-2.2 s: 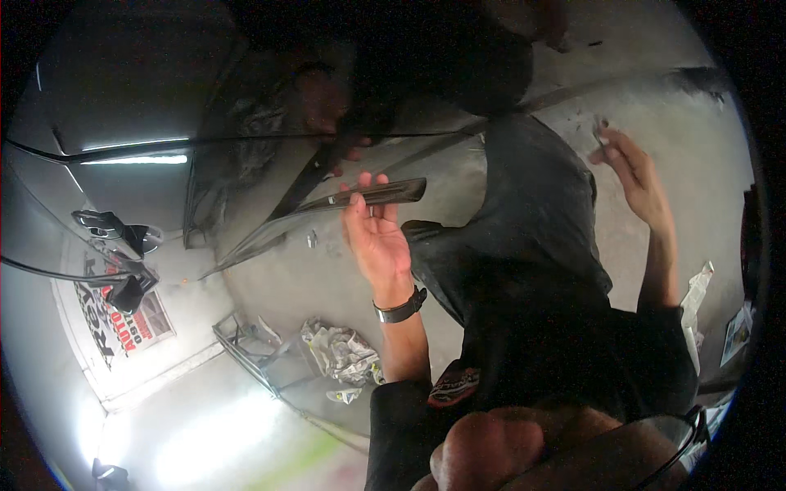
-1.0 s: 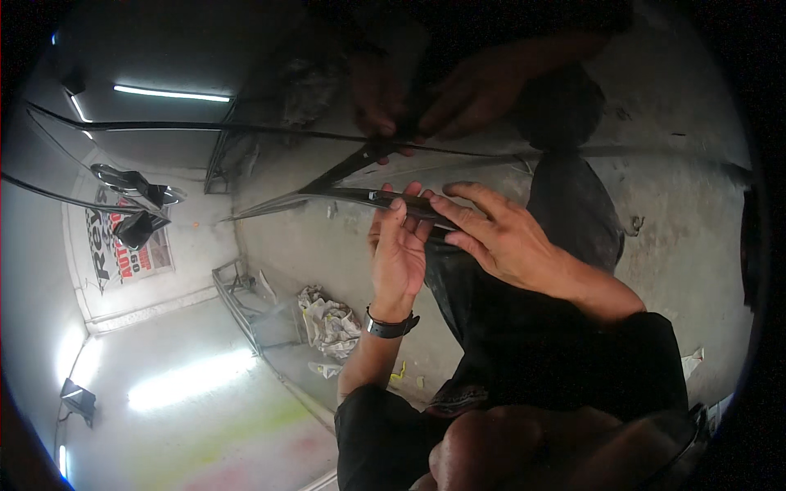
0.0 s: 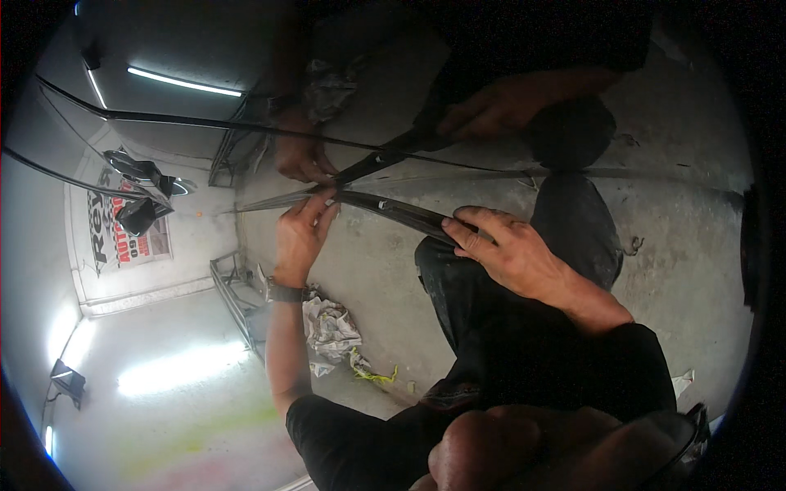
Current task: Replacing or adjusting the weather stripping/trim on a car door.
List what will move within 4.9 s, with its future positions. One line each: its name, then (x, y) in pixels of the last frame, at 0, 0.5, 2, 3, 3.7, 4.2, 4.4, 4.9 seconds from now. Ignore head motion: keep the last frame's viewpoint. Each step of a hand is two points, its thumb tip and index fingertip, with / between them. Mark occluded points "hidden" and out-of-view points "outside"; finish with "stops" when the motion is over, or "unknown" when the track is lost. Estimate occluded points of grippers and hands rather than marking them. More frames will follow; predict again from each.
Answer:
long black door trim strip: (350, 198) (352, 199) (336, 198) (321, 204) (358, 202) (346, 201) stops
left hand: (335, 208)/(330, 191) (334, 208)/(328, 195) (387, 223)/(387, 205) (395, 216)/(393, 200) (378, 209)/(403, 190) (359, 209)/(321, 198) (347, 212)/(318, 190) (342, 205)/(333, 192)
right hand: (463, 255)/(451, 224) (471, 263)/(452, 234) (363, 211)/(359, 200) (336, 205)/(345, 199) (461, 259)/(448, 227) (464, 247)/(450, 219) (462, 249)/(452, 218) (467, 244)/(457, 216)

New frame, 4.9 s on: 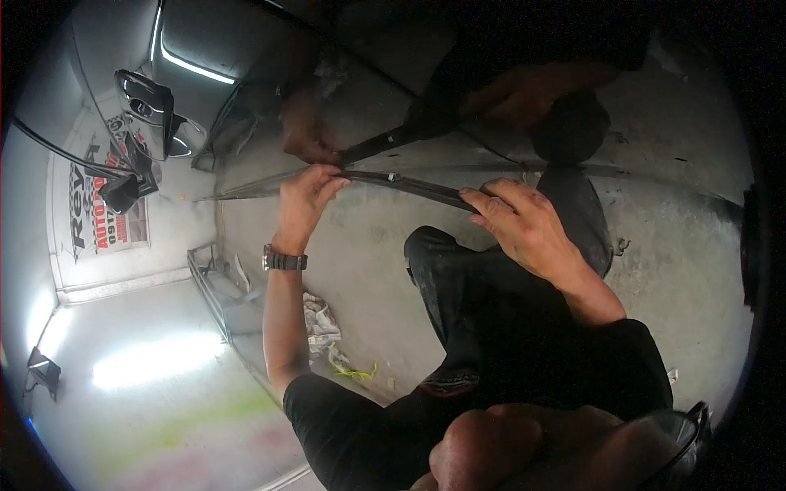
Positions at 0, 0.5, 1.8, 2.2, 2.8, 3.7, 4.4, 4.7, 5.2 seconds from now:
long black door trim strip: (356, 176) (352, 174) (347, 170) (358, 173) (379, 170) (354, 168) (342, 168) (336, 163) (347, 146)
left hand: (344, 184)/(335, 171) (345, 182)/(323, 173) (357, 174)/(347, 179) (360, 183)/(395, 166) (408, 185)/(452, 166) (367, 171)/(387, 162) (380, 182)/(379, 179) (344, 190)/(322, 184) (452, 182)/(401, 156)
right hand: (477, 224)/(471, 194) (476, 219)/(471, 188) (471, 195)/(489, 179) (473, 213)/(486, 194) (493, 194)/(492, 174) (459, 187)/(452, 159) (504, 187)/(508, 173) (513, 180)/(515, 167) (523, 173)/(523, 164)

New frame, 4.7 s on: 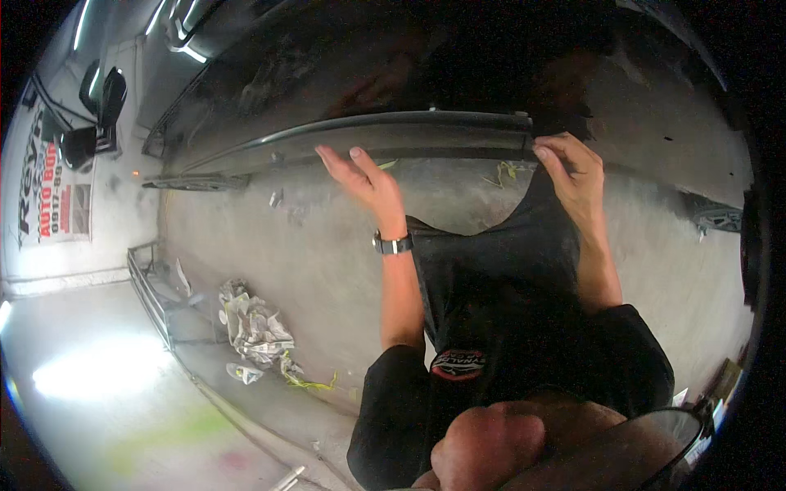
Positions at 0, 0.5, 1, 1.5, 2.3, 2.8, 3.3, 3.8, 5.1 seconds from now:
long black door trim strip: (356, 119) (354, 114) (364, 114) (364, 125) (388, 122) (399, 111) (394, 118) (381, 125) (343, 130)
left hand: (355, 153)/(324, 148) (482, 149)/(430, 121) (388, 141)/(347, 135) (408, 126)/(321, 134) (395, 147)/(418, 132) (457, 157)/(467, 151) (414, 132)/(381, 138) (423, 129)/(380, 135) (359, 135)/(319, 145)
right hand: (539, 152)/(540, 142) (542, 150)/(539, 144) (551, 133)/(555, 116) (488, 173)/(509, 167) (507, 163)/(521, 142) (506, 150)/(524, 137) (506, 140)/(533, 139) (486, 152)/(512, 153) (429, 127)/(448, 132)

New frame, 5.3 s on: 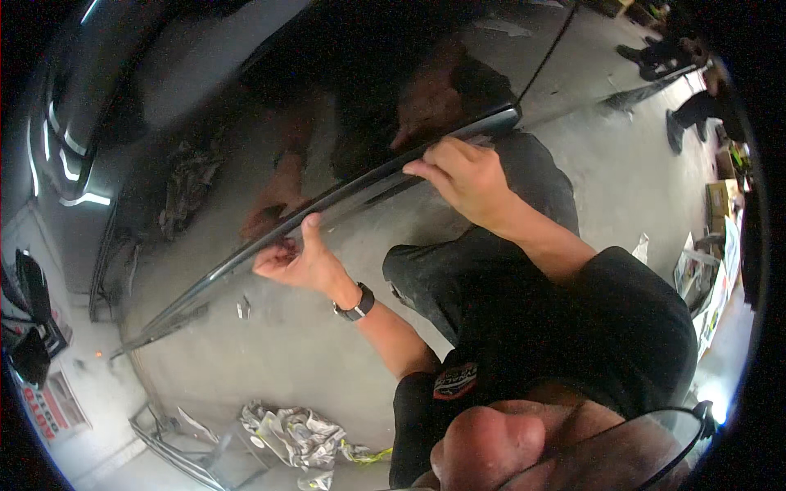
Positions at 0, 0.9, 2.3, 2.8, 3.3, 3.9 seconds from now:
long black door trim strip: (319, 206) (333, 197) (300, 204) (299, 202) (306, 200) (313, 201)
left hand: (309, 213)/(281, 246) (327, 199)/(287, 227) (359, 207)/(297, 215) (359, 202)/(295, 215) (352, 212)/(296, 227) (366, 171)/(354, 182)
right hand: (411, 169)/(437, 165) (443, 146)/(465, 148) (429, 151)/(456, 142) (427, 156)/(451, 146) (430, 154)/(452, 134) (445, 162)/(453, 145)

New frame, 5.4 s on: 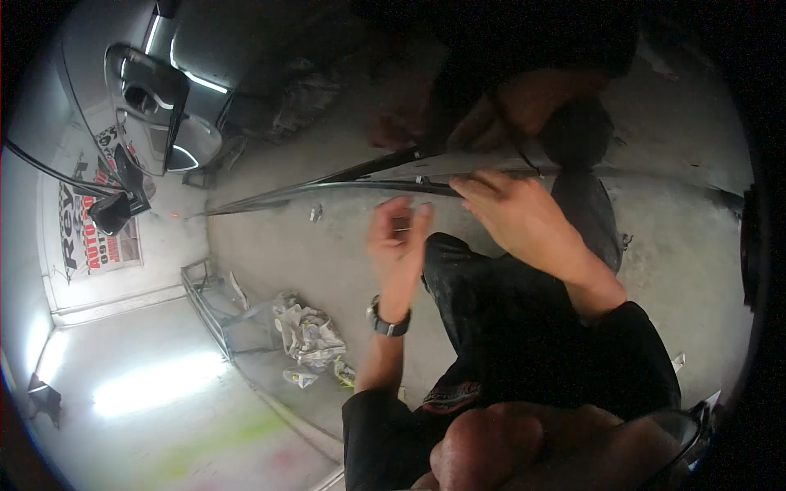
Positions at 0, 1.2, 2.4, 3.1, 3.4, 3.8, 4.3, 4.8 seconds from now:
long black door trim strip: (344, 185) (388, 188) (391, 190) (365, 190) (340, 187) (335, 189) stops
left hand: (421, 208)/(408, 199) (365, 181)/(368, 182) (370, 183)/(370, 188) (409, 184)/(412, 175) (422, 194)/(420, 183) (426, 188)/(420, 176) (422, 177)/(424, 166) (422, 175)/(415, 155)
right hand: (475, 213)/(465, 187) (477, 231)/(456, 192) (476, 237)/(460, 198) (447, 208)/(443, 192) (385, 188)/(387, 183) (389, 179)/(397, 178) (392, 176)/(397, 173) (395, 176)/(395, 168)

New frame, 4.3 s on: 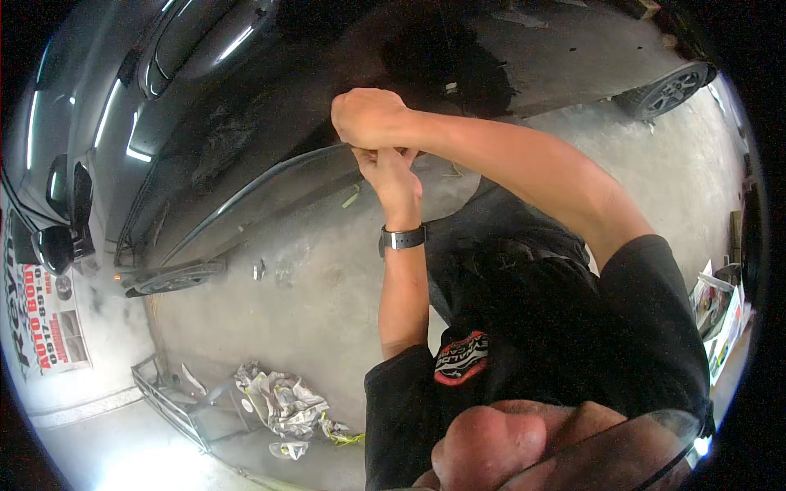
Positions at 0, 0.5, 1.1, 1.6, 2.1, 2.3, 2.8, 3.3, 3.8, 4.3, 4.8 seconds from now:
long black door trim strip: (295, 161) (297, 160) (290, 161) (281, 167) (293, 159) (300, 154) (327, 128) (329, 130) (343, 115) (327, 131) (343, 135)
thin tape backing strip: hidden hidden hidden (325, 129) (338, 109) (332, 123) (387, 114) (340, 123) (352, 91) (375, 122) (417, 95)
left hand: (379, 128)/(377, 123) (379, 123)/(367, 118) (379, 125)/(376, 123) (376, 119)/(368, 121) (395, 126)/(367, 129) (374, 139)/(338, 140) (361, 121)/(367, 129) (355, 112)/(364, 122) (341, 102)/(356, 95) (400, 118)/(400, 119) (413, 141)/(399, 134)
right hand: (353, 132)/(355, 133) (354, 136)/(351, 133) (353, 143)/(352, 134) (346, 108)/(345, 107) (360, 95)/(354, 105) (359, 101)/(359, 106) (438, 130)/(428, 97) (457, 138)/(447, 115) (441, 140)/(439, 130) (417, 122)/(413, 119) (454, 88)/(445, 94)

